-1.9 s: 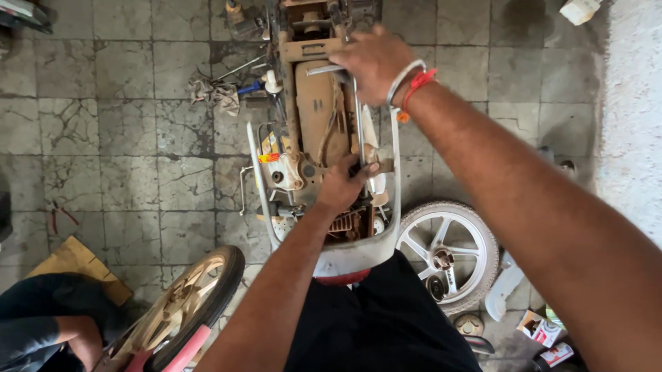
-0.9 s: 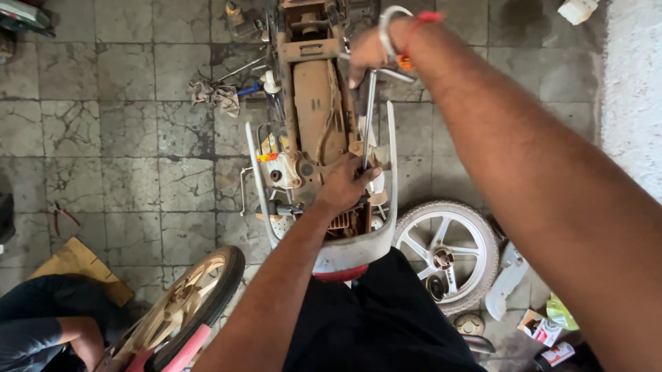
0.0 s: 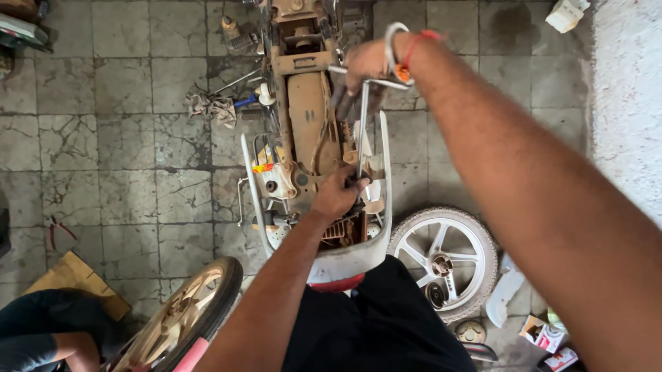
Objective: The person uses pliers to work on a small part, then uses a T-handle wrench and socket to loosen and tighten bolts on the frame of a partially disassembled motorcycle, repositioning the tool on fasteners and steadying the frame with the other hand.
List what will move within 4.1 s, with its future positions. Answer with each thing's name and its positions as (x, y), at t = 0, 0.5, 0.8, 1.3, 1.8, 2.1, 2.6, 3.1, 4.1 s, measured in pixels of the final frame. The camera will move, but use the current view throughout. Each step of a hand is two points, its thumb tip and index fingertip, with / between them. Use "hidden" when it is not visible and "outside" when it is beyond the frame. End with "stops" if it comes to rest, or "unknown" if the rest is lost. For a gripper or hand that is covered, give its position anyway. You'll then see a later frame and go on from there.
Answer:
steel T-handle socket wrench: (363, 122) (357, 121) (354, 124) (350, 120) (360, 119) (368, 121) (438, 92) (514, 179) (394, 221)
left hand: (368, 179)/(360, 168) (358, 169)/(356, 162) (362, 171)/(354, 167) (357, 169)/(347, 168) (371, 174)/(351, 168) (369, 201)/(349, 187) (368, 198)/(352, 183) (361, 188)/(343, 185) (350, 183)/(339, 183)
right hand: (348, 89)/(335, 97) (361, 87)/(351, 98) (347, 121)/(353, 113) (341, 126)/(348, 113) (352, 117)/(352, 114) (360, 112)/(358, 111) (446, 65)/(444, 62) (524, 150)/(515, 152) (365, 209)/(367, 195)

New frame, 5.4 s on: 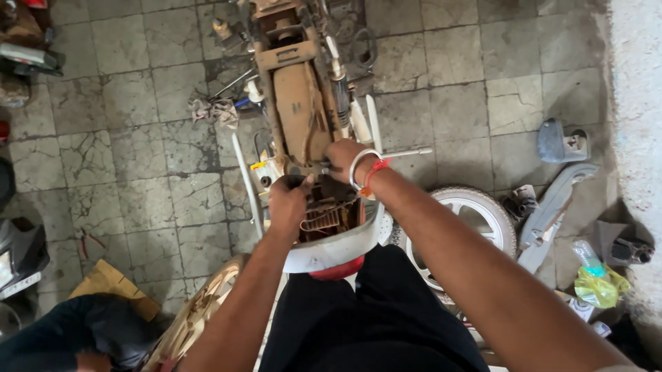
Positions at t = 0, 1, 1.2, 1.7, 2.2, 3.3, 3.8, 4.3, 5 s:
steel T-handle socket wrench: (381, 156) (400, 157) (402, 155) (409, 158) (423, 164) (417, 175) (439, 167) (440, 168) (429, 179)
small brass-coloured bolt: hidden (357, 153) (358, 149) (368, 142) (393, 140) (376, 152) (392, 151) (396, 152) (387, 159)
small dark nut: hidden hidden (351, 148) hidden hidden (360, 143) (379, 169) hidden hidden
left hand: (311, 179)/(307, 184) (344, 160)/(349, 148) (349, 157)/(350, 140) (347, 157)/(351, 121) (332, 151)/(339, 136) (348, 144)/(346, 128) (370, 176)/(370, 157) (374, 169)/(376, 150) (372, 164)/(379, 159)
right hand: (331, 170)/(333, 161) (363, 156)/(365, 143) (364, 152)/(366, 139) (377, 149)/(381, 140) (401, 150)/(396, 131) (374, 165)/(386, 148) (391, 161)/(401, 143) (396, 164)/(406, 144) (390, 167)/(396, 151)

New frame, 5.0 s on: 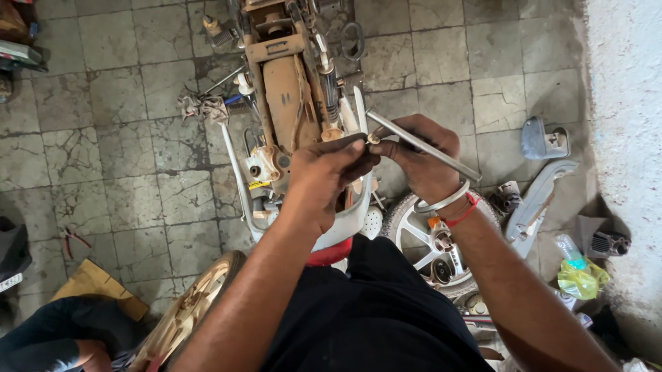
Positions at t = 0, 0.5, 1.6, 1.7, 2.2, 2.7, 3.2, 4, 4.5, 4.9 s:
steel T-handle socket wrench: (414, 157) (414, 159) (391, 174) (390, 176) (385, 170) (373, 157) (428, 196) (379, 206) (370, 198) (369, 200)
small brass-coloured bolt: (373, 138) (376, 137) hidden hidden (354, 167) hidden hidden hidden hidden hidden
left hand: (359, 143)/(365, 139) (364, 155)/(366, 140) (346, 169)/(350, 161) (347, 169)/(351, 160) (351, 166)/(353, 160) (340, 156)/(340, 157) (335, 172)/(321, 175) (333, 174)/(316, 169) (335, 178)/(316, 167) (329, 180)/(330, 165)
right hand: (376, 147)/(382, 131) (377, 146)/(386, 130) (365, 166)/(358, 157) (366, 168)/(359, 156) (362, 161)/(359, 141) (353, 157)/(353, 148) (411, 165)/(409, 167) (361, 186)/(354, 185) (344, 182)/(344, 180) (347, 181)/(346, 174)

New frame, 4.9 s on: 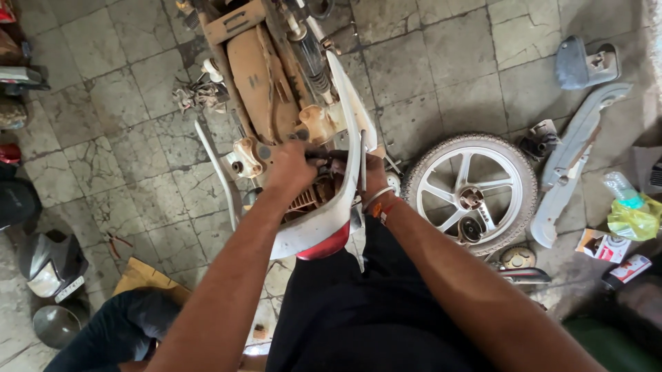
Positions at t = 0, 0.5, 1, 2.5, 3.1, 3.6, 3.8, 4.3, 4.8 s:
steel T-handle socket wrench: (363, 181) (362, 181) (364, 182) (370, 181) (423, 77) (350, 75) (336, 70) (306, 70) (296, 81)
left hand: (314, 166)/(315, 148) (322, 159)/(320, 149) (324, 160)/(312, 149) (319, 165)/(322, 151) (322, 165)/(316, 144) (324, 165)/(323, 140) (325, 167)/(331, 150) (314, 172)/(315, 142) (318, 171)/(308, 130)
right hand: (335, 164)/(334, 155) (334, 167)/(335, 158) (335, 166)/(337, 158) (348, 170)/(345, 159) (403, 17)/(402, 23) (319, 33)/(321, 44) (305, 8)/(307, 14) (283, 31)/(283, 22) (274, 55)/(276, 46)

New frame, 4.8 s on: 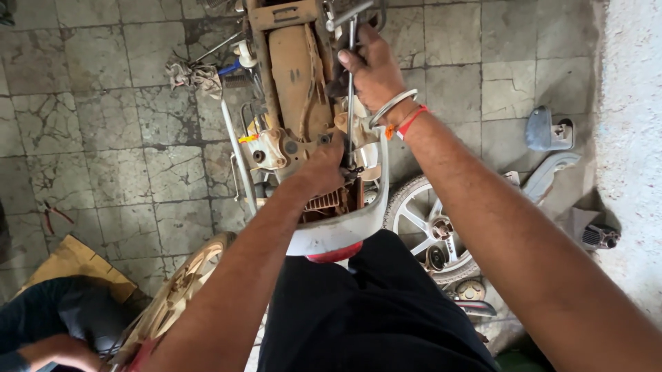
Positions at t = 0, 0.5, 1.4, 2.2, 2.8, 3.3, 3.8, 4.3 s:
left hand: (340, 174)/(338, 132) (343, 174)/(340, 131) (336, 176)/(340, 139) (340, 170)/(340, 133) (357, 170)/(340, 151) (359, 170)/(339, 138) stops
right hand: (338, 53)/(341, 46) (333, 54)/(335, 48) (340, 65)/(338, 58) (337, 83)/(336, 74) (332, 89)/(333, 76) (335, 92)/(330, 77) (336, 81)/(334, 75) (338, 86)/(335, 75)

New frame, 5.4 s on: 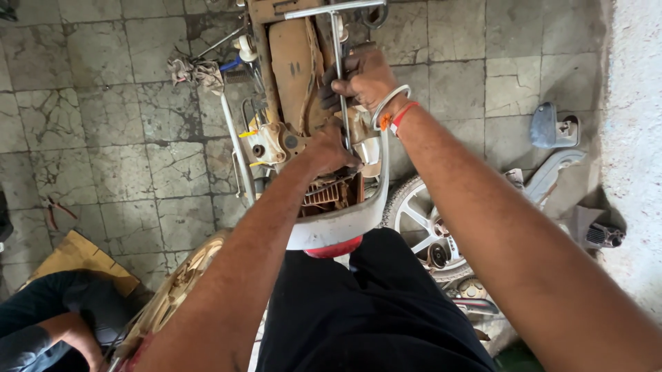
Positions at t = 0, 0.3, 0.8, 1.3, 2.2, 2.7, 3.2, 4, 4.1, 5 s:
steel T-handle socket wrench: (340, 81) (336, 79) (335, 85) (333, 93) (331, 83) (328, 83) (339, 82) (359, 86) (375, 95) (333, 77)
left hand: (361, 167)/(337, 125) (358, 161)/(337, 128) (330, 116)/(326, 110) (308, 1)/(318, 16) (330, 22)/(319, 35) (318, 22)/(298, 38) (333, 41)/(328, 15) (400, 40)/(376, 33) (417, 49)/(395, 44) outside/(315, 2)
right hand: (334, 86)/(328, 78) (330, 85)/(335, 69) (326, 91)/(335, 74) (335, 100)/(335, 88) (357, 165)/(352, 163) (355, 167)/(356, 163) (355, 165)/(363, 158) stops

